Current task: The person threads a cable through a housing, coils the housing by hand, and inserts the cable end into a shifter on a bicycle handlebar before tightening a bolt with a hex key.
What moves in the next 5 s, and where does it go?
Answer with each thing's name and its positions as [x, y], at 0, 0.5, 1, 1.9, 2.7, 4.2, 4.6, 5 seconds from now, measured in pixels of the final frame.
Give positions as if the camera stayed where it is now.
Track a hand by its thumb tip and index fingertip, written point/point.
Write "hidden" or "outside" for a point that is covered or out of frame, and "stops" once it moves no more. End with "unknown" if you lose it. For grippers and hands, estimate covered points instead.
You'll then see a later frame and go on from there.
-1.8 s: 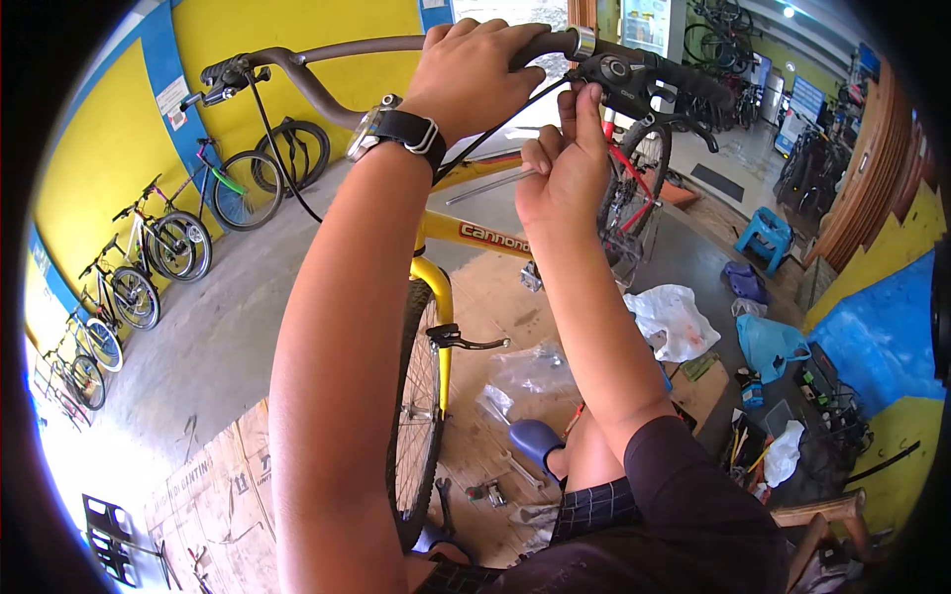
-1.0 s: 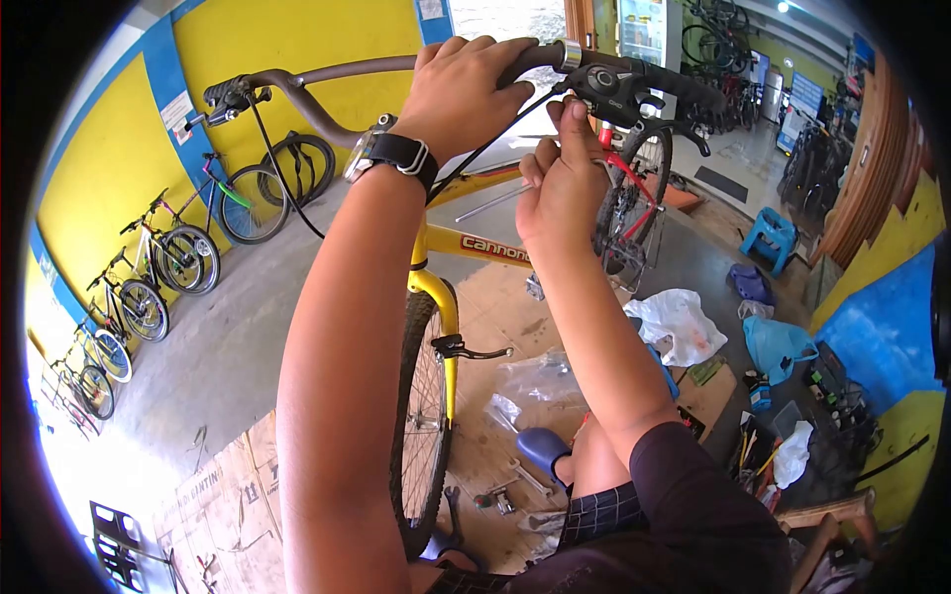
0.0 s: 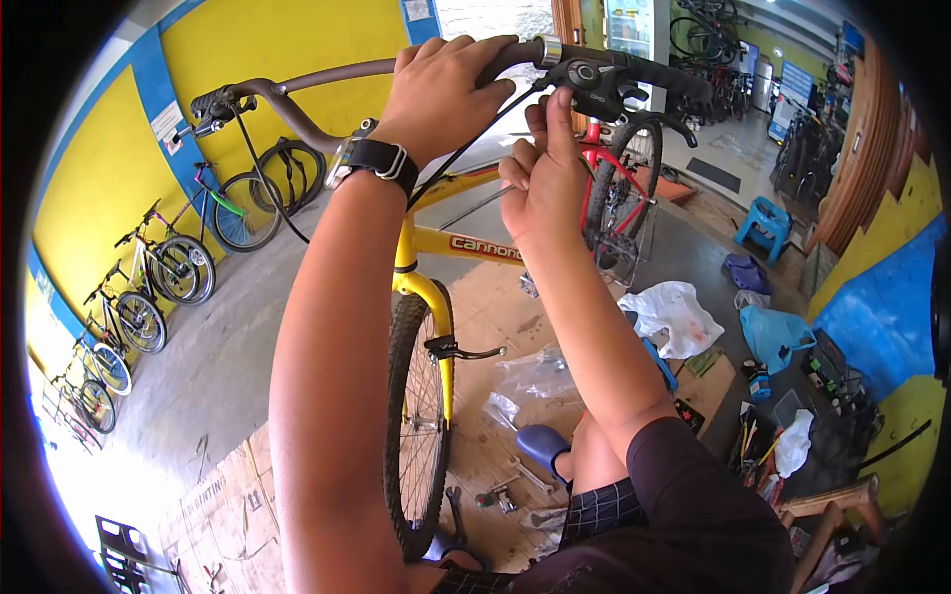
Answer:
yellow and red bicycle: [453, 242] [455, 241] [431, 257] [445, 250] [436, 250] [426, 237] [430, 245] [423, 248]
silver hex key: [475, 203] [553, 121] outside [619, 1] [626, 5] [620, 31] [613, 22] [613, 22]
small silver barrel adjuster: [559, 98] [521, 99] [521, 99] [505, 90] [513, 93] stops
left hand: [507, 86]/[508, 42] [484, 86]/[488, 42] [423, 55]/[421, 34] [479, 92]/[503, 119] [486, 89]/[506, 102] [483, 91]/[507, 102] [490, 91]/[503, 100] [484, 88]/[499, 97]
right hand: [563, 97]/[543, 104] [522, 126]/[515, 132] outside [555, 27]/[578, 29] [562, 24]/[582, 34] [552, 77]/[532, 18] [545, 73]/[529, 26] [544, 73]/[526, 28]

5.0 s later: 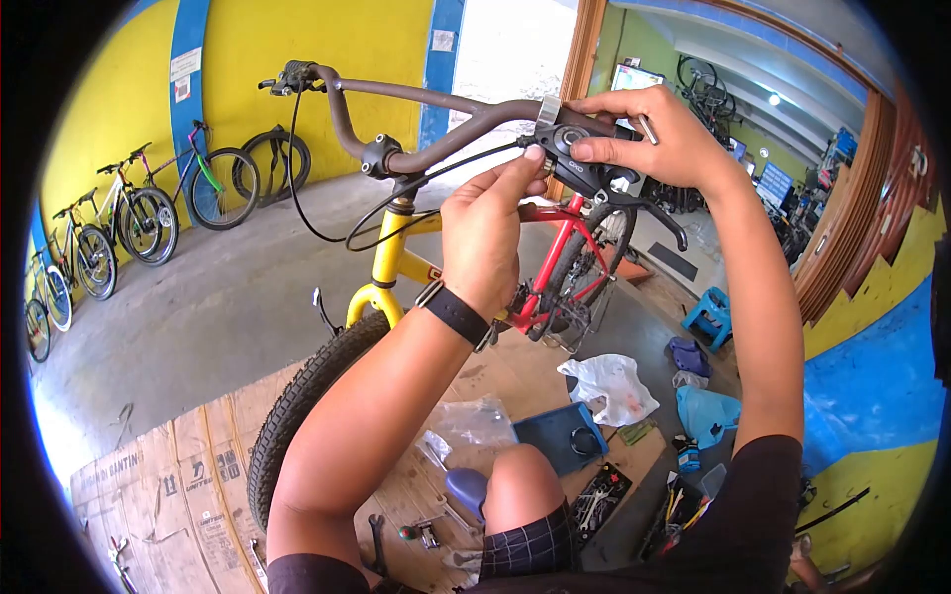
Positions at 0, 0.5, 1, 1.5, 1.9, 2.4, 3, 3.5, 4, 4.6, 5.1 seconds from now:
yellow and red bicycle: [437, 273] [437, 277] [449, 280] [449, 286] [440, 282] [430, 285] [429, 286] [429, 284] [429, 284] [401, 289] [401, 289]
silver hex key: [648, 129] [650, 130] [648, 127] [649, 129] [649, 129] [649, 127] [650, 127] [648, 128] [649, 129] [564, 299] [563, 309]
small silver barrel adjuster: [542, 163] [544, 166] [540, 164] [545, 165] [544, 163] [542, 165] [542, 165] [541, 169] [535, 172] [514, 244] [509, 258]
left hand: [535, 154]/[539, 163] [540, 154]/[542, 167] [527, 161]/[535, 160] [535, 154]/[540, 167] [536, 158]/[536, 165] [530, 153]/[536, 167] [535, 154]/[541, 163] [539, 161]/[542, 160] [522, 160]/[525, 155] [500, 250]/[505, 228] [486, 235]/[502, 247]
right hand: [583, 156]/[577, 111] [584, 158]/[578, 114] [583, 157]/[578, 118] [578, 159]/[573, 118] [582, 155]/[576, 116] [581, 157]/[576, 115] [584, 155]/[577, 114] [578, 155]/[574, 117] [584, 152]/[579, 112] [525, 263]/[526, 231] [518, 276]/[517, 252]

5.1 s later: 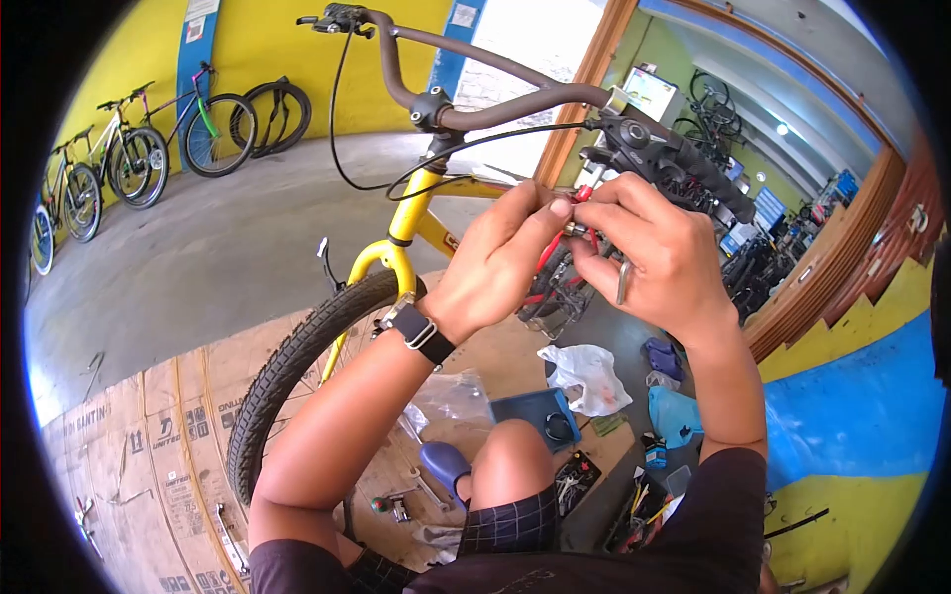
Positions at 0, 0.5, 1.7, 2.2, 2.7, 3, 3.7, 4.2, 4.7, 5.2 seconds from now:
silver hex key: [623, 282] [618, 289] [626, 280] [629, 279] [633, 266] [634, 258] [701, 117] [693, 123] stops
small silver barrel adjuster: [574, 227] [566, 236] [578, 226] [581, 218] [592, 202] [601, 197] [605, 151] [607, 154] [594, 146] [602, 151]
left hand: [555, 202]/[558, 217] [554, 222]/[549, 251] [556, 192]/[548, 245] [567, 201]/[564, 232] [583, 193]/[588, 216] [589, 183]/[600, 189] [604, 148]/[591, 143] [604, 153]/[590, 142] [588, 148]/[578, 139] [591, 149]/[589, 138]
right hand: [583, 245]/[588, 223] [586, 257]/[587, 231] [593, 245]/[593, 218] [602, 237]/[602, 213] [607, 223]/[615, 206] [607, 216]/[617, 197] [661, 101]/[677, 106] [649, 107]/[665, 115] [648, 105]/[663, 121] [647, 103]/[662, 128]

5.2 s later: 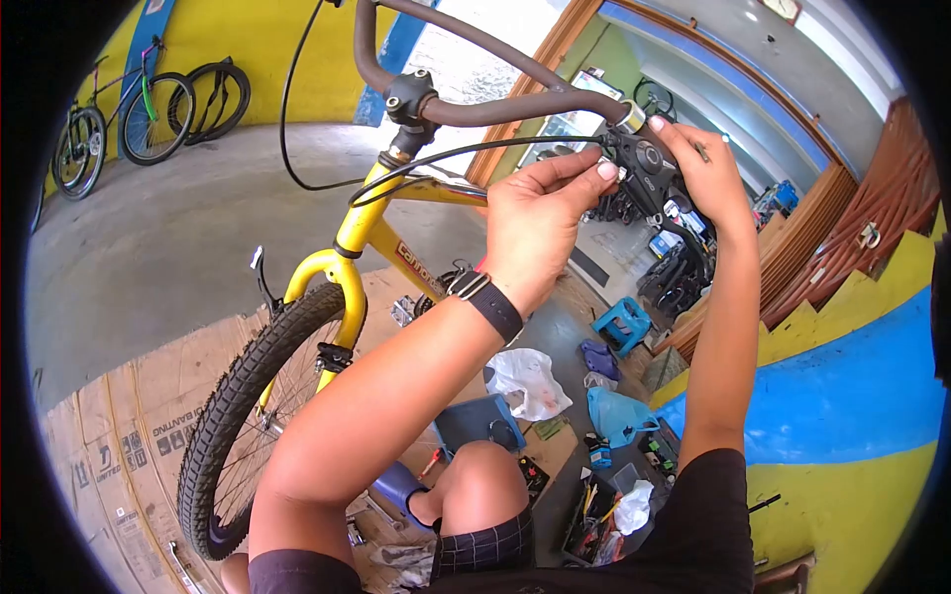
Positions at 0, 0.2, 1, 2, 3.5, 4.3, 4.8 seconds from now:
yellow and red bicycle: [413, 263] [424, 259] [453, 260] [478, 261] stops
left hand: [608, 170]/[598, 154] [612, 173]/[603, 158] [624, 172]/[605, 161] [628, 179]/[600, 161] [633, 176]/[611, 163] [630, 178]/[612, 164] [628, 182]/[610, 165]
right hand: [656, 123]/[659, 148] [658, 124]/[661, 148] [658, 133]/[658, 147] [661, 138]/[659, 145] stops

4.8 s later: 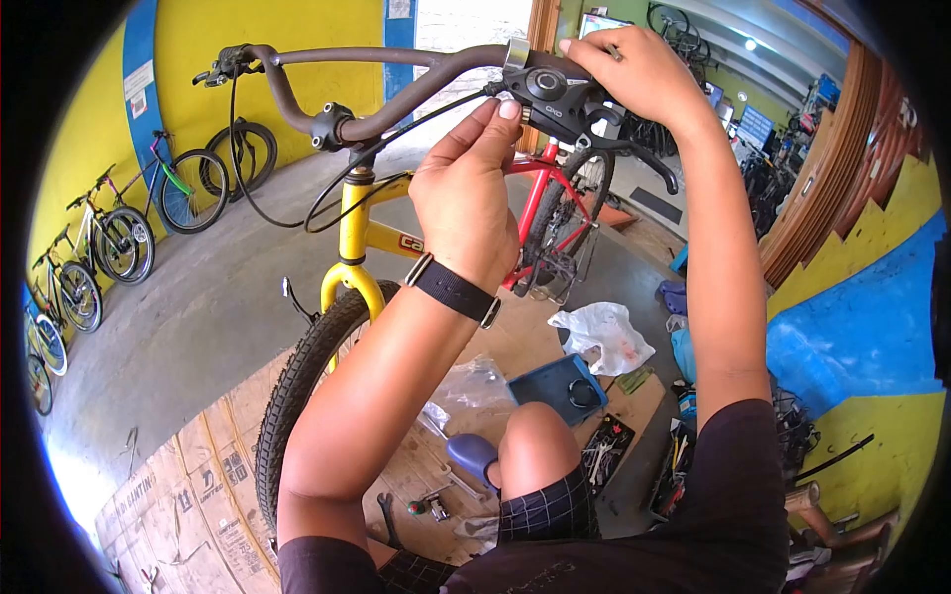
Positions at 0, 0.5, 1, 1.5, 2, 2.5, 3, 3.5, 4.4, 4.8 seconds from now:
yellow and red bicycle: [413, 244] [412, 244] [407, 243] [404, 242] [397, 246] [397, 245] [398, 247] [401, 246] [396, 248] [393, 249]
silver hex key: [615, 53] [617, 53] [618, 55] [621, 48] [552, 145] [550, 155] stops
right hand: [566, 48]/[580, 56] [568, 49]/[583, 59] [571, 49]/[584, 53] [572, 43]/[579, 34] [532, 127]/[526, 93] [522, 132]/[518, 106] [523, 130]/[518, 104] [519, 128]/[519, 105] stops

